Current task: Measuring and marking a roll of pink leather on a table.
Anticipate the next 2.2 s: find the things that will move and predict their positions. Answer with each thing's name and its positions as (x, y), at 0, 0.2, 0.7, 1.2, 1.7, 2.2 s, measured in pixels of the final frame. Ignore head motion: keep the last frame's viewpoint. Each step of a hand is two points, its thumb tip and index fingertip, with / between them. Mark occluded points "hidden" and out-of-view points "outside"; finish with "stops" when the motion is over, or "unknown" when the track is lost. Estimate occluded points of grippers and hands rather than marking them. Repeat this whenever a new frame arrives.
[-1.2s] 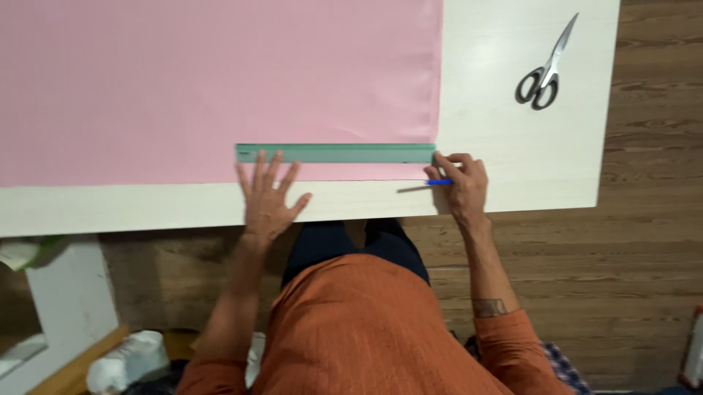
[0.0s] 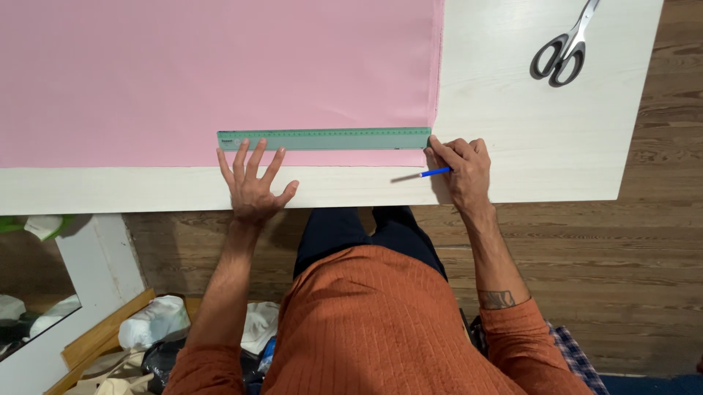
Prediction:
blue pen: (437, 171) (436, 171) (479, 167) (297, 119) (291, 124) (279, 120)
left hand: (297, 178)/(284, 150) (297, 177)/(284, 150) (308, 183)/(295, 154) (340, 187)/(330, 160) (331, 186)/(320, 164) (336, 193)/(329, 162)
right hand: (428, 147)/(426, 139) (427, 146)/(426, 139) (464, 134)/(443, 129) (270, 126)/(281, 119) (267, 125)/(277, 125) (255, 130)/(269, 122)

